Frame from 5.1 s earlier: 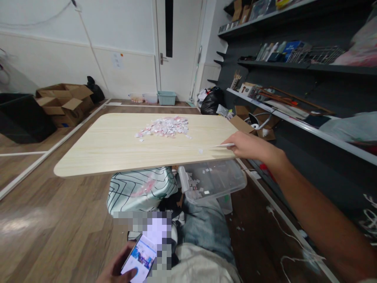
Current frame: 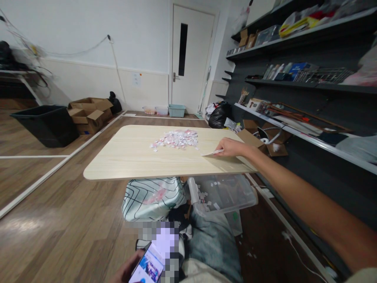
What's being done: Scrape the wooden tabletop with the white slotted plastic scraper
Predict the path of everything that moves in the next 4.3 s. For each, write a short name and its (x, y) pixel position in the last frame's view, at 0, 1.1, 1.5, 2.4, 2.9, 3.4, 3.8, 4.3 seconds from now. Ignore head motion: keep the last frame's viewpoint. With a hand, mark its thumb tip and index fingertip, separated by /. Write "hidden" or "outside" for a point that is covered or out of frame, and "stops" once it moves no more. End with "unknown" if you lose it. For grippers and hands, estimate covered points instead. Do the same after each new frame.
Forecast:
white slotted plastic scraper: (214, 153) (211, 153) (211, 151) (217, 165) (229, 157) (238, 151) stops
smartphone with lit screen: (154, 259) (152, 263) (151, 268) hidden hidden (151, 264) stops
right hand: (213, 156)/(222, 157) (222, 157)/(219, 159) (221, 154)/(218, 156) (232, 166)/(225, 168) unknown

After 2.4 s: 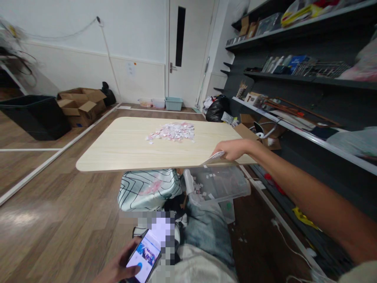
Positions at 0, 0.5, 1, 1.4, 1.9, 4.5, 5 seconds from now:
white slotted plastic scraper: (214, 158) (225, 151) (235, 145) (235, 145) (235, 145) (214, 143) (214, 142)

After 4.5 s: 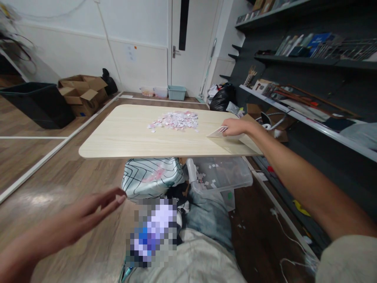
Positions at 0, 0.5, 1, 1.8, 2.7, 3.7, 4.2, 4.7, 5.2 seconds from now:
white slotted plastic scraper: (219, 132) (219, 131) (208, 126) (230, 134) (214, 137) (216, 137) (210, 134) (211, 136) (214, 132)
left hand: (116, 199)/(125, 192) (127, 132)/(125, 134) (132, 133)/(128, 128) stops
right hand: (227, 135)/(226, 136) (226, 134)/(228, 133) (213, 130)/(215, 129) (223, 138)/(224, 134) (211, 145)/(210, 138) (211, 138)/(211, 132) (205, 131)/(205, 123) (203, 134)/(201, 124) unknown

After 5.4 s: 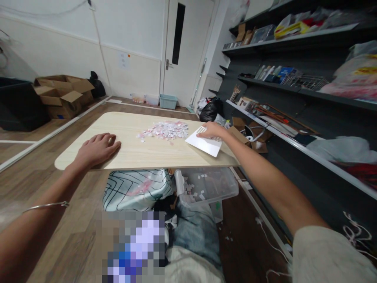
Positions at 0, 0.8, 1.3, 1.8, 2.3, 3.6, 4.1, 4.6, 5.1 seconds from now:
white slotted plastic scraper: (204, 141) (204, 143) (199, 142) (200, 144) (189, 143) (196, 140) (200, 137) (206, 142) (199, 141)
right hand: (197, 136)/(201, 131) (201, 130)/(203, 130) (193, 129)/(195, 127) (190, 132)/(192, 128) (182, 128)/(186, 125) (188, 126)/(193, 124) (189, 126)/(193, 121) (192, 135)/(193, 129) (190, 123)/(196, 128)

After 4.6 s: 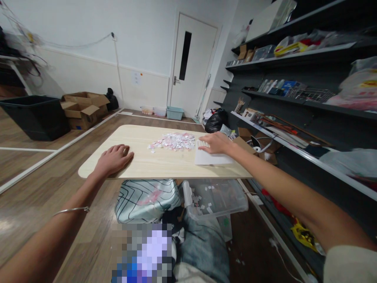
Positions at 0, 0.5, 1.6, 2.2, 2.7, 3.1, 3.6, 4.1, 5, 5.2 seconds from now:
white slotted plastic scraper: (213, 154) (206, 153) (221, 153) (221, 158) (219, 157) (219, 159) (217, 157) (220, 160) (219, 168) (217, 168)
right hand: (200, 147)/(200, 141) (197, 136)/(203, 140) (211, 138)/(217, 142) (210, 143)/(218, 150) (210, 141)/(216, 147) (212, 142)/(217, 147) (206, 143)/(213, 149) (208, 145)/(214, 152) (206, 154)/(212, 164) (205, 154)/(211, 162)

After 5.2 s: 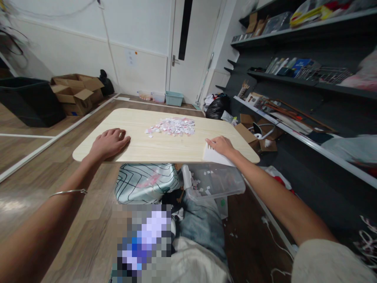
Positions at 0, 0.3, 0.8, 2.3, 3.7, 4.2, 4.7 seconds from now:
white slotted plastic scraper: (217, 153) (213, 152) (204, 146) (212, 144) (200, 143) (190, 143) (193, 143)
left hand: (129, 136)/(124, 133) (129, 136)/(124, 133) (129, 136)/(124, 132) (148, 246)/(140, 240) unknown
right hand: (206, 140)/(211, 148) (205, 137)/(210, 142) (200, 127)/(206, 134) (208, 141)/(205, 137) (198, 141)/(198, 142) (188, 139)/(187, 140) (192, 140)/(192, 141)

